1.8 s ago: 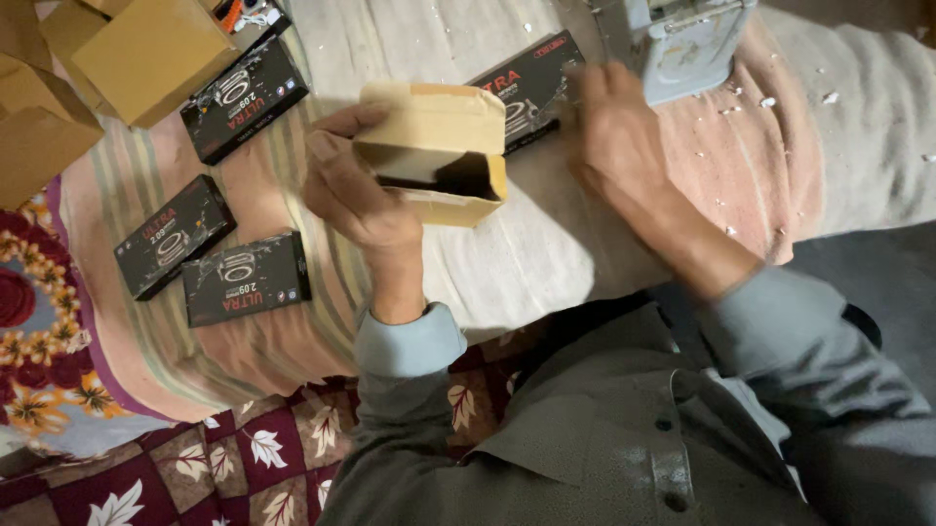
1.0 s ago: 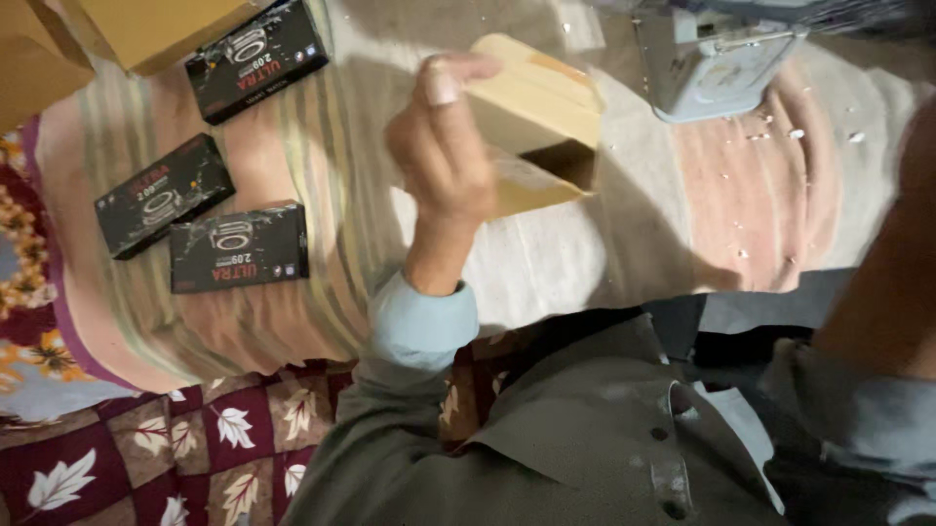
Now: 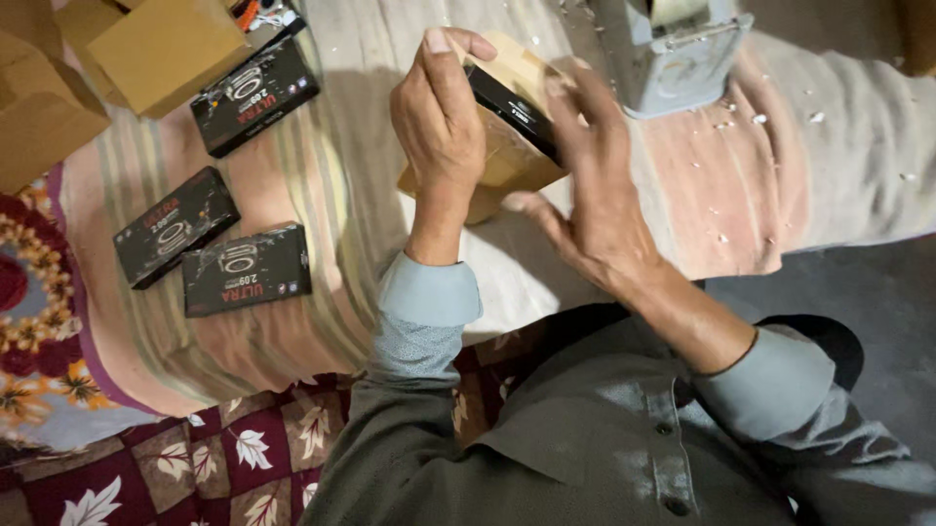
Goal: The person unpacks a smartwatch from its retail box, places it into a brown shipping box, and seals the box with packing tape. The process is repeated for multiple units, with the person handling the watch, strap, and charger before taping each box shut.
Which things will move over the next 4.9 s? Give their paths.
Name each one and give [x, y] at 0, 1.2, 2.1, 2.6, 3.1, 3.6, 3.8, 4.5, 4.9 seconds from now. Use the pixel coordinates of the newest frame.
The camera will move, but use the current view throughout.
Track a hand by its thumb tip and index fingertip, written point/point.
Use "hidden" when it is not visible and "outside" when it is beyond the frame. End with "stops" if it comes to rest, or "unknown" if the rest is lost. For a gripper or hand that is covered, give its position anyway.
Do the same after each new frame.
brown cardboard shipping box: [500, 143] [577, 133] [579, 103] [556, 74] [506, 111] [496, 120] [497, 124] [456, 160] [463, 159]
strip of clear packing tape: hidden hidden hidden hidden hidden [685, 25] [692, 56] [581, 163] [526, 170]
left hand: [434, 35]/[481, 50] [531, 79]/[542, 32] [636, 135]/[535, 64] [603, 135]/[615, 11] [658, 94]/[598, 49] [654, 86]/[593, 52] [654, 85]/[592, 59] [555, 209]/[549, 129] [550, 201]/[481, 143]
right hand: [510, 192]/[546, 96] [652, 58]/[628, 53] [635, 119]/[609, 75] [818, 46]/[791, 15] outside [703, 22]/[706, 50] [704, 69]/[698, 97] [617, 175]/[615, 179] [551, 180]/[547, 173]

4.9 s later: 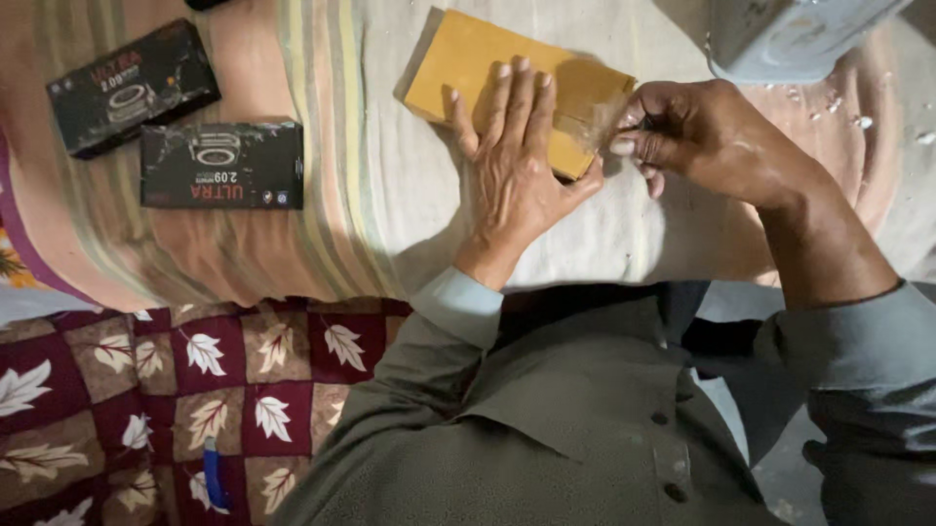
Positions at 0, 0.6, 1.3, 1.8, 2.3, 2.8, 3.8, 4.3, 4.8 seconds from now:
brown cardboard shipping box: [515, 94] [508, 88] [504, 81] [505, 77] [515, 82] [500, 70] outside outside [631, 20]
strip of clear packing tape: [597, 129] [591, 104] [587, 100] [594, 99] [608, 113] [594, 97] outside outside [635, 16]
left hand: [605, 169]/[543, 78] [613, 141]/[534, 60] [612, 141]/[544, 47] [590, 162]/[575, 79] [613, 140]/[593, 65] [585, 154]/[585, 15] outside outside outside
right hand: [626, 149]/[618, 138] [623, 101]/[617, 122] [599, 78]/[595, 101] [590, 79]/[618, 88] [608, 97]/[634, 109] [603, 85]/[643, 81] [673, 19]/outside outside outside

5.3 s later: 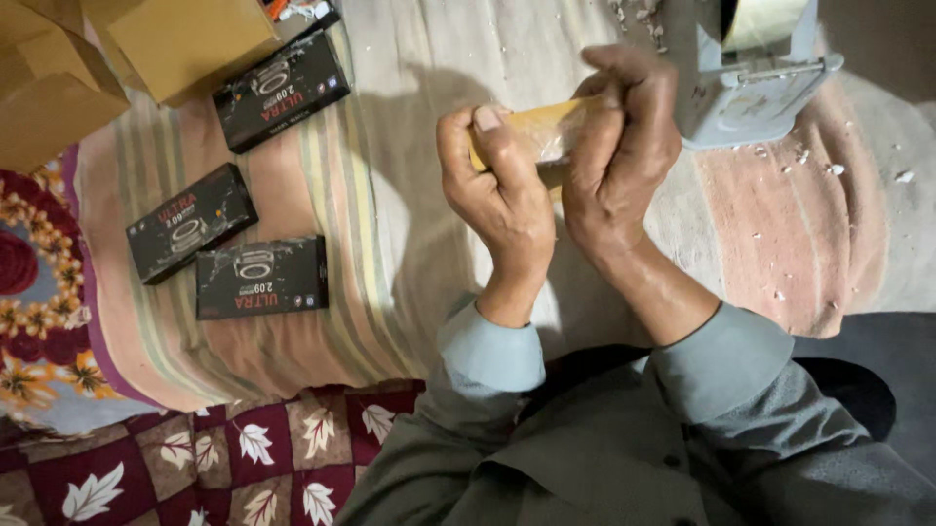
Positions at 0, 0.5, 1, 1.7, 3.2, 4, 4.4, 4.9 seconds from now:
brown cardboard shipping box: [547, 137] [547, 148] [556, 123] [550, 150] [549, 145] [547, 156] [552, 152] [552, 148]
left hand: [491, 113]/[507, 122] [565, 97]/[563, 24] [510, 117]/[484, 96] [512, 127]/[465, 114] [544, 138]/[503, 103] [512, 133]/[466, 118] [480, 140]/[453, 126] [527, 147]/[463, 113]
right hand: [617, 82]/[601, 55] outside [515, 126]/[536, 79] [584, 126]/[638, 72] [561, 129]/[585, 84] [572, 116]/[626, 81] [645, 88]/[649, 78] [572, 130]/[649, 50]

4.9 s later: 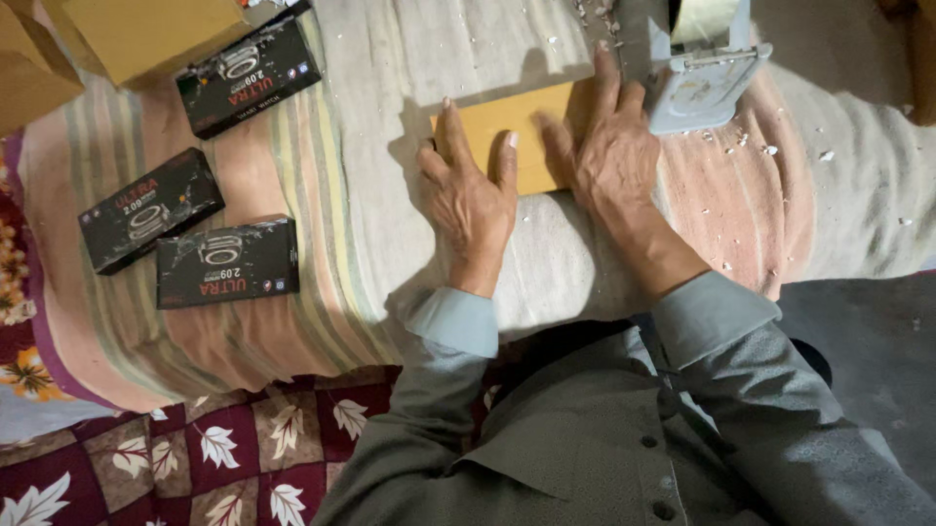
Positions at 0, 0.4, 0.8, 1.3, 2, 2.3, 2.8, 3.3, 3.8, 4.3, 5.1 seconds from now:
black Ultra smartwatch box: [227, 263] [227, 263] [227, 263] [227, 263] [227, 263] [227, 263] [227, 263] [227, 263] [225, 248] [578, 106] [609, 62]
left hand: [503, 137]/[440, 103] [499, 113]/[449, 97] [445, 99]/[434, 90] [542, 141]/[538, 136] [537, 142]/[533, 138] [536, 143]/[530, 139] [518, 137]/[513, 139] [370, 136]/[344, 109] [301, 200]/[260, 203] [574, 133]/[523, 97] [575, 115]/[550, 136]
right hand: [545, 123]/[613, 46] [575, 94]/[614, 60] [601, 98]/[624, 60] outside outside [923, 91]/outside [624, 129]/[619, 125] [584, 142]/[588, 138] [584, 145]/[586, 139] [611, 116]/[610, 108] [585, 90]/[565, 104]

